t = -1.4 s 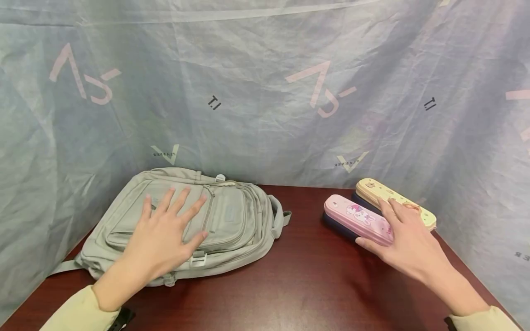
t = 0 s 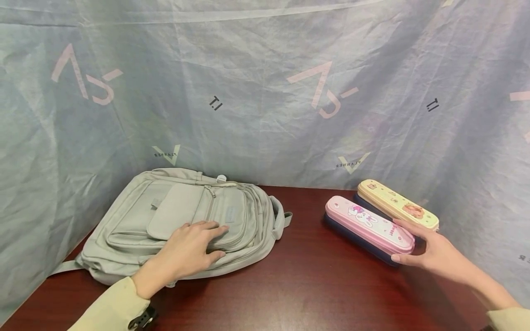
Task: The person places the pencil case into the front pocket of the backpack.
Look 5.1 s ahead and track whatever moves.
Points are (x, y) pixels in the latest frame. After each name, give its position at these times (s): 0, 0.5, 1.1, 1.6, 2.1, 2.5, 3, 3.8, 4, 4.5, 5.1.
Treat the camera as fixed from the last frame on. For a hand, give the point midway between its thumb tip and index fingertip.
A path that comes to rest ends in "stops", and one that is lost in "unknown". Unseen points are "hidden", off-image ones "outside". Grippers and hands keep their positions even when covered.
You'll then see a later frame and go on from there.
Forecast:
left hand: (226, 241) (227, 241) (228, 236) (228, 226) (220, 235) (218, 229) (214, 242) (211, 243) (212, 235) (209, 233) (195, 204)

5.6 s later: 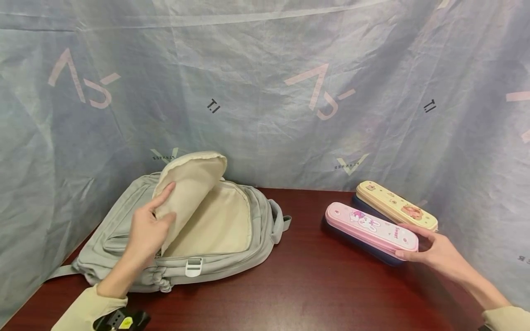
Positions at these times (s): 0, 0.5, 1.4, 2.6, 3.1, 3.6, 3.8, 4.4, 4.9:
pink pencil case: (372, 227) (372, 228) (371, 229) (371, 230) (364, 226) (352, 222) (347, 219) (327, 212) (308, 206)
left hand: (173, 198) (149, 194) (152, 198) stops
right hand: (400, 239) (401, 239) (400, 238) (400, 234) (394, 229) (381, 225) (376, 221) (354, 212) (334, 206)

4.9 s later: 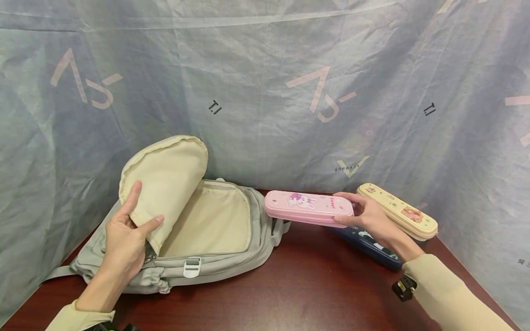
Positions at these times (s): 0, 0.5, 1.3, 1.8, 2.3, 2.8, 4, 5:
pink pencil case: (309, 208) (289, 202) (262, 201) (248, 199) (231, 199) (219, 199) (204, 204) (203, 209)
right hand: (335, 208) (314, 201) (287, 199) (272, 196) (255, 194) (243, 194) (224, 200) (225, 207)

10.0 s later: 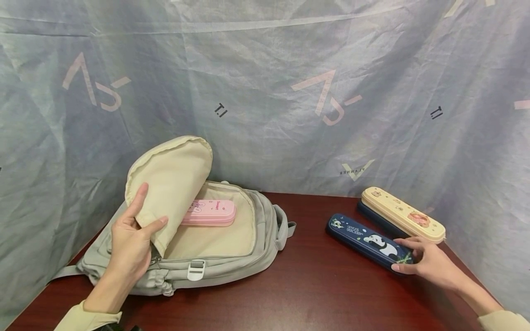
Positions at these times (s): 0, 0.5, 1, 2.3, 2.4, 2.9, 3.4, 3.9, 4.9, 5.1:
navy panda pencil case: (370, 243) (367, 246) (363, 247) (360, 247) (360, 247) (359, 247) (355, 245) (343, 231) (313, 222) (306, 222)
right hand: (395, 254) (392, 256) (390, 254) (390, 253) (390, 254) (390, 251) (386, 246) (374, 232) (344, 222) (338, 221)

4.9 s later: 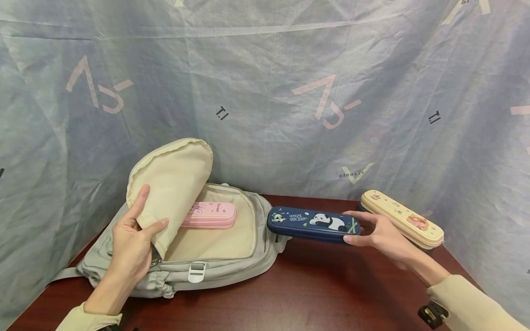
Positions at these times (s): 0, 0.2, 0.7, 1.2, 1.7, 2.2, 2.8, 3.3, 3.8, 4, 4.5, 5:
navy panda pencil case: (314, 224) (307, 224) (284, 226) (263, 229) (244, 233) (227, 234) (212, 235) (208, 234) (206, 235) stops
right hand: (344, 224) (338, 223) (316, 224) (293, 226) (274, 229) (255, 230) (238, 233) (230, 235) (224, 235) (223, 235) (219, 235) (224, 235)

